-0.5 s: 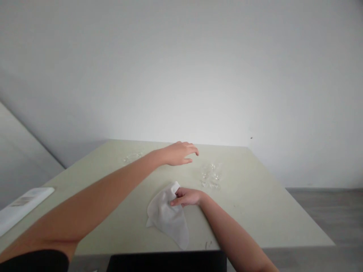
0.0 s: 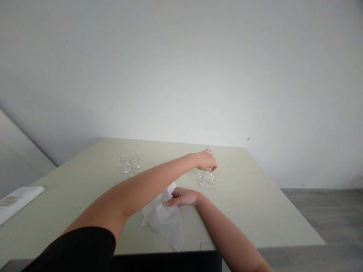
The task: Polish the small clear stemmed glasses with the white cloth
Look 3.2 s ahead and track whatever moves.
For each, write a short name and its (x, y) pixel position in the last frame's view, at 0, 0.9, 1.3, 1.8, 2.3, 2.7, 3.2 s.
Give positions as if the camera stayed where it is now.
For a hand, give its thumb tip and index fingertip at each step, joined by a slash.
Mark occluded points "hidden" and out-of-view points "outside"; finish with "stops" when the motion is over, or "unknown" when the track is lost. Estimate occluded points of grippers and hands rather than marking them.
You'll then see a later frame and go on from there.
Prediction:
white cloth: (163, 215) (164, 215) (163, 215) (163, 215) (164, 216) (168, 206) (167, 186)
bunch of small clear stemmed glasses: (207, 178) (122, 182) (109, 192) (116, 186) stops
left hand: (207, 167)/(210, 172) (122, 172)/(122, 173) (108, 183)/(110, 184) (112, 179)/(116, 177) (108, 169)/(111, 163) (175, 190)/(170, 182) (163, 184)/(163, 182)

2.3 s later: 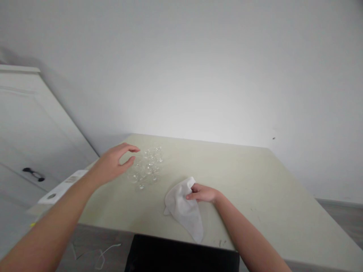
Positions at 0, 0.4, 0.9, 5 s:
white cloth: (184, 207) (188, 198) (187, 180) (195, 181)
left hand: (140, 160)/(142, 155) (195, 184)/(190, 177) (184, 178)/(184, 176) (160, 177)/(151, 172)
right hand: (186, 198)/(181, 196) (195, 173)/(183, 184) (189, 180)/(184, 180) (194, 187)/(191, 177)

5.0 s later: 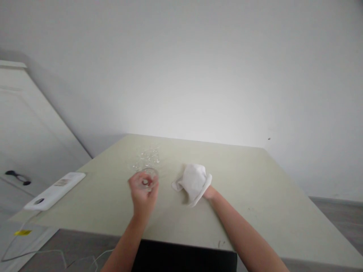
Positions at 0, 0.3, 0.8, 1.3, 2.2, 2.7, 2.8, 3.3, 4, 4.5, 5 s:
white cloth: (193, 183) (203, 177) (200, 181) (200, 183) (198, 187) (196, 189) (197, 189) (195, 190) (198, 174) (200, 180) (200, 179)
small clear stemmed glass: (147, 180) (191, 174) (193, 178) (193, 176) (192, 176) (192, 178) (190, 178) (191, 178) (187, 171) (191, 174) (192, 175)
left hand: (158, 179)/(148, 174) (196, 178)/(195, 174) (190, 176)/(189, 173) (190, 176)/(191, 173) (191, 176)/(193, 173) (190, 178)/(193, 174) (190, 179)/(192, 176) (190, 177)/(191, 176) (185, 172)/(183, 169) (186, 176)/(188, 173) (187, 176)/(188, 173)
right hand: (192, 189)/(189, 179) (193, 176)/(192, 171) (188, 186)/(189, 173) (190, 185)/(191, 172) (197, 172)/(193, 175) (195, 174)/(191, 177) (192, 182)/(191, 178) (197, 171)/(192, 178) (210, 166)/(194, 168) (198, 175)/(192, 172) (199, 173)/(196, 165)

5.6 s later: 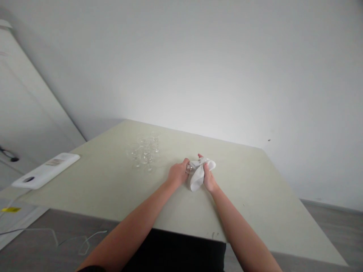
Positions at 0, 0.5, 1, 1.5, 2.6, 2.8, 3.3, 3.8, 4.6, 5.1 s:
white cloth: (200, 174) (192, 173) (195, 177) (193, 180) (191, 180) (189, 190) (190, 185) (190, 183) (190, 179) (194, 179)
small clear stemmed glass: (191, 167) (186, 158) (190, 163) (189, 162) (190, 164) (191, 164) (192, 163) (191, 162) (188, 159) (187, 158)
left hand: (190, 169)/(188, 165) (190, 158)/(188, 156) (195, 165)/(190, 158) (192, 162)/(190, 158) (193, 166)/(194, 158) (191, 164)/(194, 157) (194, 166)/(193, 157) (193, 164)/(193, 155) (192, 164)/(189, 150) (192, 165)/(188, 150)
right hand: (206, 162)/(198, 156) (196, 168)/(187, 165) (191, 171)/(191, 173) (191, 173)/(192, 173) (187, 175)/(187, 176) (189, 176)/(186, 175) (190, 174)/(189, 175) (192, 173)/(191, 173) (195, 168)/(194, 167) (195, 168)/(195, 169)

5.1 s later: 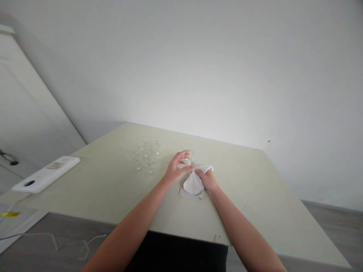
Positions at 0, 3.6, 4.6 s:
small clear stemmed glass: (188, 160) (226, 160) (226, 160)
small clear stemmed glass: hidden (159, 168) (186, 170)
left hand: (193, 167)/(189, 152) (168, 166)/(162, 162) (189, 169)/(191, 168)

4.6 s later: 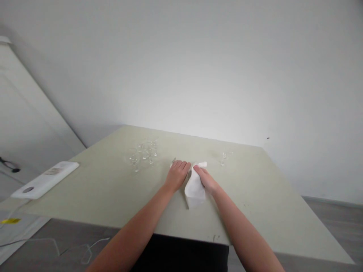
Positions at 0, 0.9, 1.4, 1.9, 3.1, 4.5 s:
small clear stemmed glass: (184, 170) (186, 171) (186, 172) (186, 171) (185, 172) (190, 178)
right hand: (194, 167)/(191, 172) (193, 168)/(189, 175) (193, 167)/(188, 173) (195, 166)/(190, 175) (192, 169)/(189, 173) (189, 181)/(195, 182)

